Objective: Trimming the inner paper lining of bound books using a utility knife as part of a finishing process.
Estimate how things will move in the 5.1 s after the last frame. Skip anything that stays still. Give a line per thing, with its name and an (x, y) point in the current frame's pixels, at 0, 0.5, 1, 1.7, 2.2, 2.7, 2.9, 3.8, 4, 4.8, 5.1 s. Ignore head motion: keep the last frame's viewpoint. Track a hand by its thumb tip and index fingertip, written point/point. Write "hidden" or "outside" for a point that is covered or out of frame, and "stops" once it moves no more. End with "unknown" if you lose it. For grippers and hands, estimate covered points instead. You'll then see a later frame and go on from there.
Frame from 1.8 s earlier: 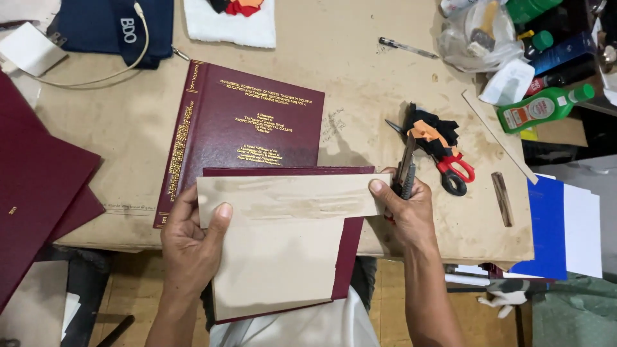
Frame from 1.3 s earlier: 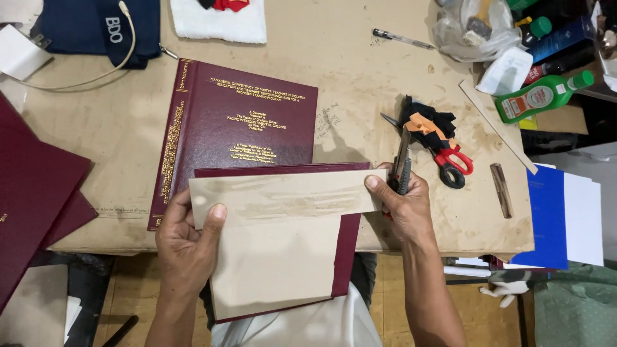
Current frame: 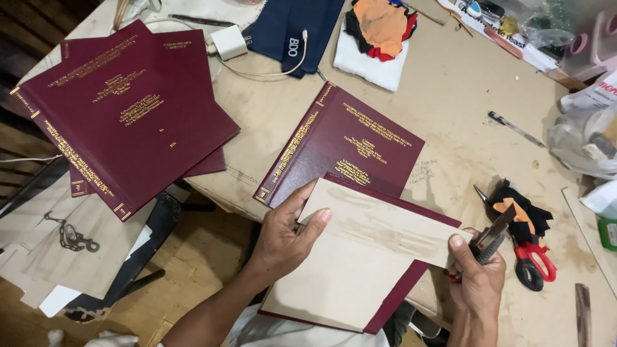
left hand: (327, 213)/(325, 177) (327, 212)/(325, 178) (327, 213)/(326, 179) (327, 215)/(324, 177) (327, 215)/(322, 176) (326, 215)/(323, 178) (326, 214)/(323, 178) (325, 208)/(318, 176) (324, 209)/(317, 176) (326, 214)/(319, 191) (326, 215)/(320, 190)

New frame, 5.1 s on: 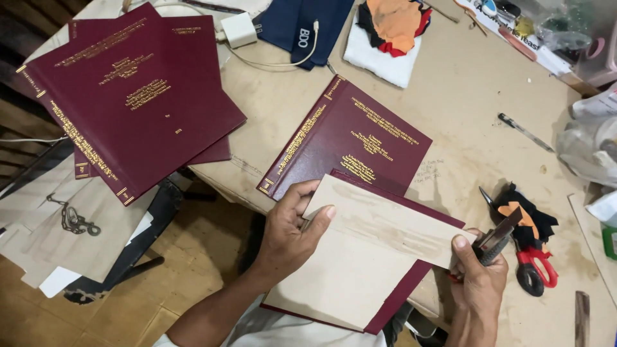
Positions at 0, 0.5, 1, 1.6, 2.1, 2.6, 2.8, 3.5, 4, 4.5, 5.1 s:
left hand: (332, 211)/(327, 185) (331, 210)/(326, 184) (331, 211)/(326, 184) (331, 211)/(327, 184) (331, 211)/(327, 183) (327, 209)/(319, 180) (322, 210)/(311, 184) (326, 205)/(313, 177) stops

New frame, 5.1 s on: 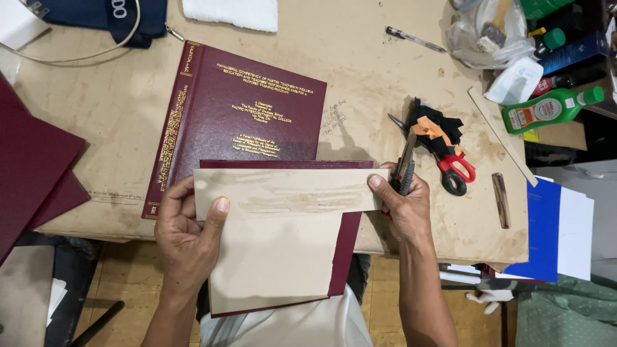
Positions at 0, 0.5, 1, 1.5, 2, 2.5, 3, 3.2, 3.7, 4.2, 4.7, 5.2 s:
maroon book with beige paper lining: (281, 236) (280, 236) (283, 235) (284, 238) (284, 239) (284, 238) (246, 230) (230, 241) (217, 226) stops
wide beige cardboard strip: (291, 193) (291, 193) (296, 189) (296, 193) (295, 193) (293, 193) (288, 182) (280, 203) (275, 202) (276, 204) (278, 202) (271, 203)
black utility knife: (406, 165) (405, 165) (406, 164) (409, 159) (407, 160) (398, 156) (403, 197) (377, 239) (345, 250) (344, 248) (345, 248) (350, 256)
left hand: (224, 203)/(200, 177) (223, 203)/(200, 177) (224, 207)/(203, 180) (219, 216)/(202, 185) (220, 215)/(208, 191) (220, 209)/(206, 185) (224, 153)/(220, 136) (232, 163)/(232, 151) (245, 155)/(243, 124) (245, 154)/(243, 120) (255, 160)/(264, 162) (292, 233)/(262, 160)
right hand: (373, 178)/(380, 173) (373, 178)/(379, 174) (372, 175)/(378, 171) (375, 176)/(384, 166) (373, 176)/(379, 166) (372, 176)/(373, 165) (369, 210)/(374, 192) (346, 244)/(354, 231) (319, 253)/(333, 230) (319, 252)/(333, 228) (320, 252)/(336, 229) (327, 265)/(349, 234)

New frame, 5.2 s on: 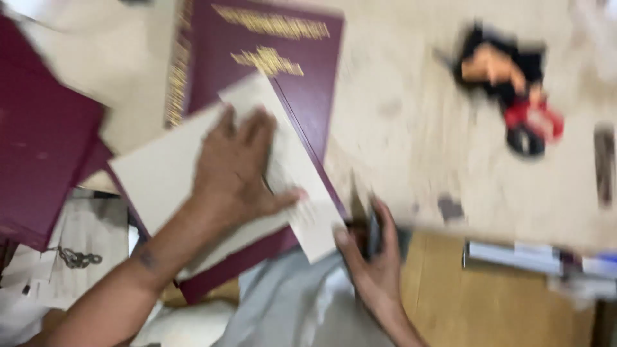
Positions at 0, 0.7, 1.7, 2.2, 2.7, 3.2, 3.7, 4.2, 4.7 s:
maroon book with beige paper lining: (228, 189) (221, 189) (219, 190) (220, 191) (221, 190) (224, 191) (221, 177) (231, 188) (231, 190)
black utility knife: (373, 227) (374, 165) (304, 124) (309, 131) (311, 133) (393, 133) (411, 133) (432, 221) (427, 231)
left hand: (305, 199)/(273, 120) (309, 201)/(274, 117) (312, 212)/(275, 117) (313, 213)/(274, 115) (312, 211)/(275, 116) (315, 211)/(275, 115) (312, 205)/(285, 119) stops
right hand: (343, 234)/(376, 202) (371, 182)/(385, 153) (312, 151)/(310, 112) (324, 169)/(312, 121) (325, 174)/(313, 125) (384, 153)/(404, 126) (404, 156)/(426, 127) (424, 239)/(447, 214) (420, 250)/(442, 223)

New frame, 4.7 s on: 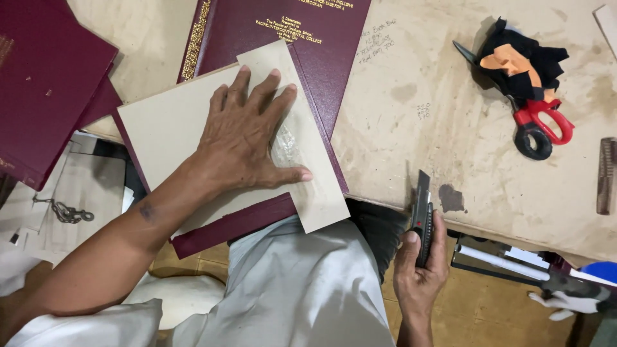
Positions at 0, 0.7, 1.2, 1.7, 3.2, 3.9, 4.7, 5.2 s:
maroon book with beige paper lining: (229, 151) (226, 151) (221, 149) (221, 152) (216, 145) (223, 145) (228, 146) (225, 155)
wide beige cardboard strip: (294, 137) (307, 146) (307, 149) (309, 148) (303, 138) (299, 139) (294, 136) (428, 118)
black utility knife: (422, 218) (315, 93) (306, 80) (302, 76) (337, 184) (351, 213) (366, 197) (520, 196)
left hand: (309, 181)/(293, 88) (310, 178)/(286, 77) (311, 180)/(283, 75) (309, 180)/(281, 75) (312, 181)/(288, 82) (312, 183)/(289, 80) (305, 179)/(281, 76) (262, 127)/(230, 45)
right hand: (413, 236)/(438, 213) (324, 119)/(328, 81) (314, 107)/(314, 69) (310, 107)/(314, 64) (341, 208)/(342, 166) (358, 246)/(358, 202) (338, 214)/(348, 214) (482, 190)/(487, 205)

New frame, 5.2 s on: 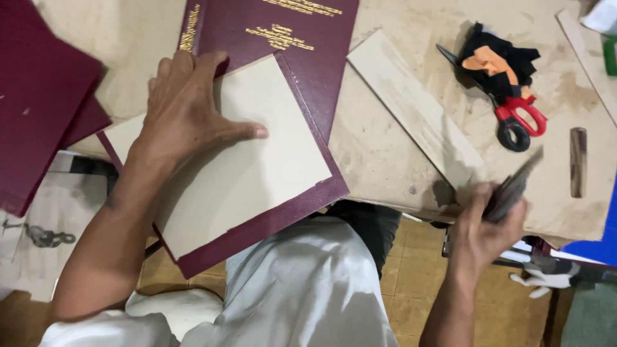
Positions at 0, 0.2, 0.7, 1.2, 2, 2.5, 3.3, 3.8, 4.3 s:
maroon book with beige paper lining: (228, 166) (231, 171) (278, 171) (297, 174) (285, 173) (281, 168) (283, 176) (281, 173) (283, 177)
black utility knife: (511, 188) (378, 216) (407, 107) (409, 101) (354, 130) (350, 124) (345, 125) (344, 122) (341, 121)
left hand: (264, 136)/(227, 55) (263, 131)/(219, 58) (233, 114)/(230, 104) (232, 106)/(205, 50) (330, 102)/(332, 77) (332, 98)/(319, 99) (332, 100)/(324, 81) (333, 97)/(318, 106) (329, 104)/(322, 86)
right hand: (477, 185)/(481, 198) (363, 213)/(362, 208) (369, 132)/(384, 128) (374, 125)/(389, 117) (351, 156)/(365, 118) (347, 151)/(364, 114) (346, 147)/(354, 113) (344, 145)/(351, 108) (345, 148)/(347, 106)

